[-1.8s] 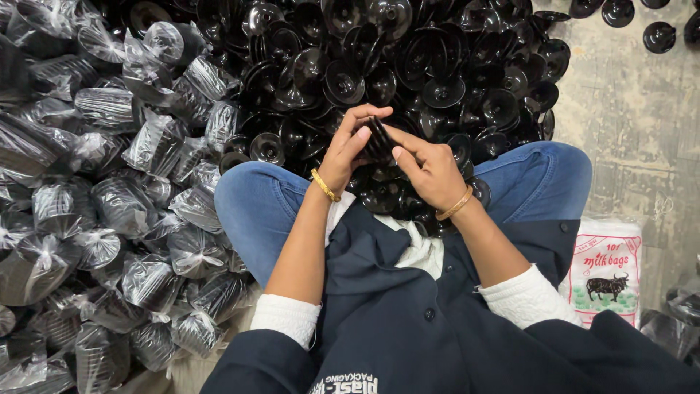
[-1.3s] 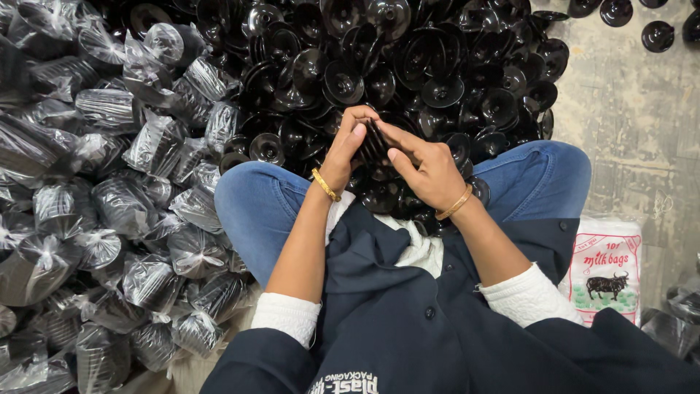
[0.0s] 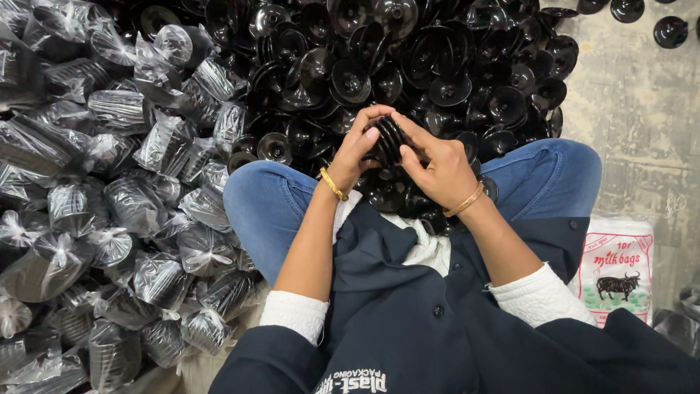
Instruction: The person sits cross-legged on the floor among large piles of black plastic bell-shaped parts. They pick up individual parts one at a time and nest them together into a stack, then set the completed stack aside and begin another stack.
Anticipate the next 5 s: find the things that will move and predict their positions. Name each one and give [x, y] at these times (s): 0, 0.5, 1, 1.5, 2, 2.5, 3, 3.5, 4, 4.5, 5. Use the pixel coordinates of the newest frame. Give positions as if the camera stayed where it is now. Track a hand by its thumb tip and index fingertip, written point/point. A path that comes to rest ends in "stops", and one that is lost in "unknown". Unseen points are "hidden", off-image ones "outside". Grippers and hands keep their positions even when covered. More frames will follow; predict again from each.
left hand: [375, 132]/[388, 111] [379, 136]/[388, 110] [379, 137]/[387, 111] [379, 138]/[389, 115] [379, 138]/[390, 115] [382, 144]/[381, 108] [382, 143]/[393, 110] [377, 134]/[389, 99] [361, 125]/[384, 94] [374, 130]/[393, 104] [371, 131]/[386, 100]
right hand: [404, 150]/[400, 113] [405, 149]/[399, 113] [404, 150]/[399, 113] [405, 152]/[398, 115] [401, 156]/[400, 113] [420, 145]/[424, 120] [475, 137]/[475, 121] [431, 138]/[426, 119] [412, 148]/[406, 130] [411, 148]/[408, 114] [404, 152]/[407, 115]

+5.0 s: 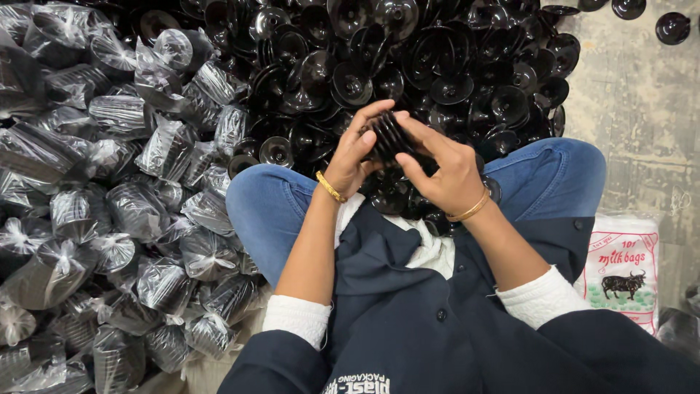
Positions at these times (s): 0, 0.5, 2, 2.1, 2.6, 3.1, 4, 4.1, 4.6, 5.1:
stack of black plastic bell-shaped parts: [390, 137] [370, 124] [387, 130] [381, 126] [374, 121] [368, 118] [363, 114] [364, 114] [370, 124] [376, 123]
left hand: [373, 133]/[387, 102] [365, 126]/[365, 91] [372, 128]/[382, 99] [366, 123]/[374, 95] [358, 121]/[361, 91] [350, 116]/[359, 90] [331, 112]/[350, 92] [330, 114]/[353, 93] [320, 112]/[362, 88] [336, 113]/[369, 90]
right hand: [406, 154]/[408, 116] [449, 109]/[445, 98] [414, 116]/[418, 103] [409, 123]/[413, 111] [414, 97]/[399, 94] [405, 86]/[409, 61] [405, 76]/[403, 51] [399, 94]/[395, 75] [413, 121]/[399, 86] [406, 128]/[401, 86]

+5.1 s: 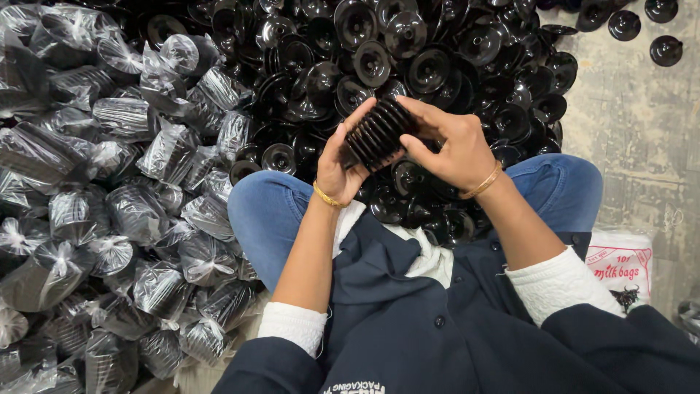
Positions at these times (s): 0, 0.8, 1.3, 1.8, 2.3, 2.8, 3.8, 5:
stack of black plastic bell-shaped parts: [378, 132] [382, 130] [374, 124] [656, 114] [594, 170] hidden hidden hidden
stack of black plastic bell-shaped parts: hidden hidden hidden hidden hidden hidden [400, 139] [377, 120]
left hand: [340, 122]/[372, 100] [341, 122]/[371, 98] [329, 117]/[358, 92] [309, 119]/[332, 101] [295, 121]/[323, 109] [301, 121]/[327, 108] [344, 135]/[372, 108] [369, 132]/[366, 99]
right hand: [408, 139]/[404, 97] [393, 146]/[405, 95] [379, 173]/[375, 120] [630, 123]/outside [578, 203]/[567, 190] [552, 134]/[555, 113] [415, 141]/[411, 135] [390, 135]/[384, 124]

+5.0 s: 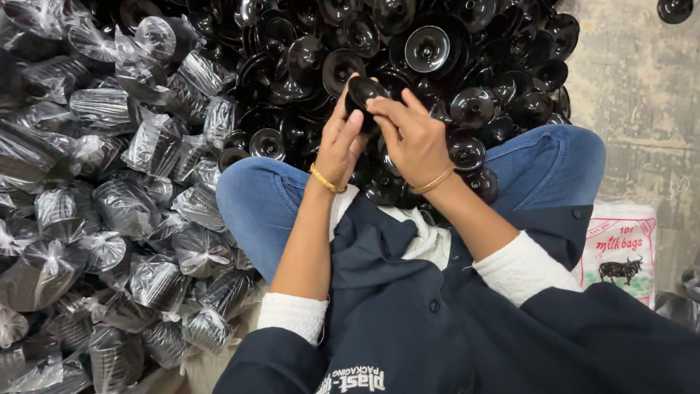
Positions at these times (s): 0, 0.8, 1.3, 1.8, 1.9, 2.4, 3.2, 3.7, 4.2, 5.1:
stack of black plastic bell-shaped parts: [366, 98] [366, 104] [348, 104] [358, 111] [365, 116] [373, 115] [326, 106] [359, 108] [361, 108] [374, 115]
black plastic bell-shaped part: [472, 107] [472, 107] [472, 107] [467, 100] [456, 90] [393, 93] hidden hidden hidden hidden
black plastic bell-shaped part: [427, 49] [427, 49] [427, 49] [427, 49] [427, 49] [427, 49] [427, 49] [427, 49] [428, 49] [399, 98]
left hand: [359, 112]/[355, 77] [360, 112]/[356, 76] [356, 108]/[339, 76] [365, 115]/[355, 81] [374, 122]/[363, 88] [383, 129]/[374, 87] [345, 109]/[314, 76] [377, 125]/[352, 78] [383, 122]/[358, 78] [393, 133]/[377, 83]
right hand: [380, 114]/[373, 102] [385, 126]/[378, 112] [427, 131]/[418, 120] [461, 115]/[474, 72] [449, 110]/[465, 62] [404, 107]/[396, 72] [351, 79]/[350, 60] [387, 120]/[377, 103] [435, 65]/[428, 48] [424, 108]/[421, 97]

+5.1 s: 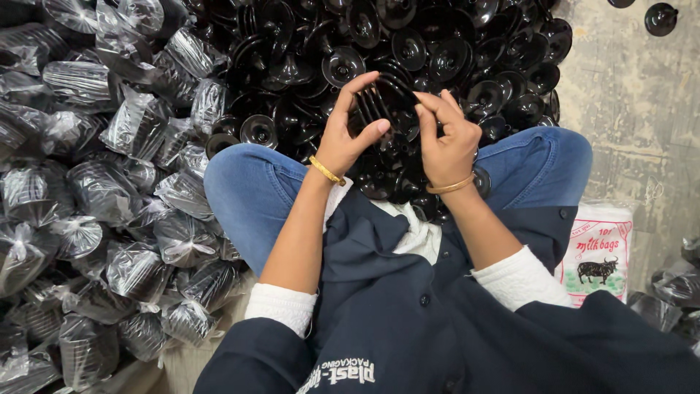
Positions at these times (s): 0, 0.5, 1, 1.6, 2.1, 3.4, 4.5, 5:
stack of black plastic bell-shaped parts: [371, 107] [366, 109] [375, 114] [391, 129] [361, 98] [627, 76] hidden hidden
left hand: [389, 126]/[375, 74] [382, 120]/[369, 78] [389, 131]/[383, 87] [399, 148]/[397, 107] [367, 105]/[353, 70] [331, 95]/[356, 87] [334, 100]/[353, 96] [343, 96]/[353, 86]
right hand: [422, 103]/[419, 91] [403, 130]/[397, 115] [458, 86]/[447, 82] [415, 97]/[401, 74] [424, 69]/[426, 55] [587, 95]/[668, 80] [568, 134]/[588, 111] [476, 99]/[480, 72]

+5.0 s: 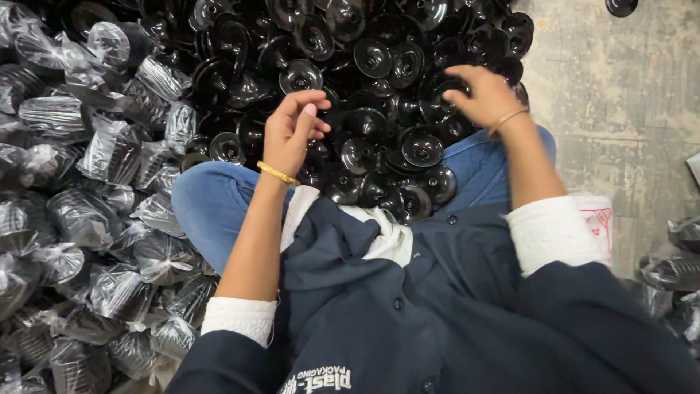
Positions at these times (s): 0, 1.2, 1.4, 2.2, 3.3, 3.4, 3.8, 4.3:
stack of black plastic bell-shaped parts: hidden [324, 99] [336, 101] [332, 103] [335, 108] [338, 108] [337, 109] [323, 104]
left hand: [311, 107]/[320, 96] [340, 104]/[329, 76] [351, 111]/[337, 72] [340, 105]/[330, 70] [349, 112]/[335, 78] [351, 112]/[340, 80] [337, 109]/[333, 79] [331, 104]/[321, 80]
right hand: [448, 98]/[450, 71] [418, 82]/[418, 64] [372, 102]/[370, 78] [385, 78]/[374, 63] [394, 59]/[398, 43] [389, 71]/[394, 57] [363, 115]/[357, 101] [359, 139]/[363, 118]

